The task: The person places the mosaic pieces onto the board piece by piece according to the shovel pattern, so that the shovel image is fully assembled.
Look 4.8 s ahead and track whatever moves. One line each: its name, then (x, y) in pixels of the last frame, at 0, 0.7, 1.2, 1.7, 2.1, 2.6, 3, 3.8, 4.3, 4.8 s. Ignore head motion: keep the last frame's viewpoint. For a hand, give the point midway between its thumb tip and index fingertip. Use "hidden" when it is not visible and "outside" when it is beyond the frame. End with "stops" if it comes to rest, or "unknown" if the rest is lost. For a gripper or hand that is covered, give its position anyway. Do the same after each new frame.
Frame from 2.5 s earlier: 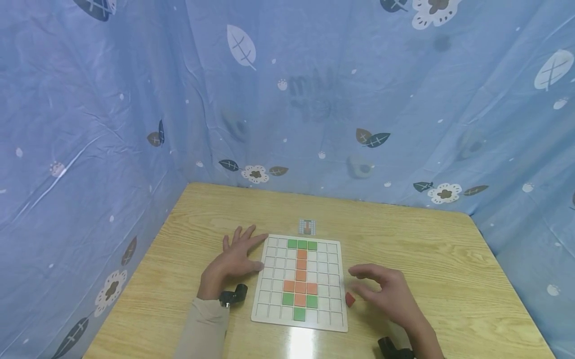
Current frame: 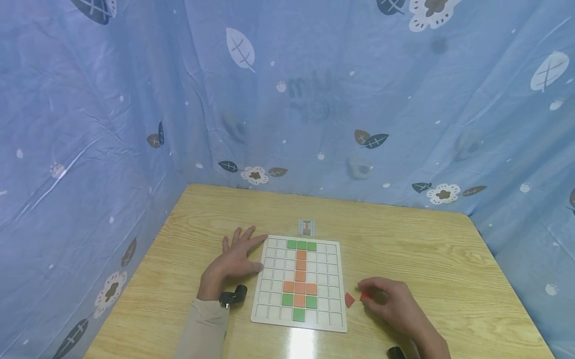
red quarter-circle mosaic piece: (365, 297) (347, 295) (324, 306) (311, 314) hidden hidden hidden (311, 315) stops
right hand: (364, 298) (347, 299) (324, 311) (311, 320) (308, 320) (308, 319) (306, 318) (342, 299) (355, 300) (351, 303)

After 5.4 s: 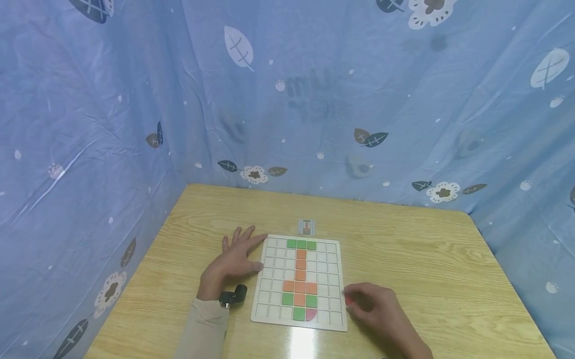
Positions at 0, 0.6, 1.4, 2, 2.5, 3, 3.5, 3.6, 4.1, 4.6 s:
red quarter-circle mosaic piece: (348, 299) (348, 296) (329, 293) (305, 299) (292, 309) (286, 313) hidden hidden hidden (287, 312)
right hand: (351, 303) (351, 299) (333, 298) (308, 305) (292, 314) (286, 319) (284, 317) stops

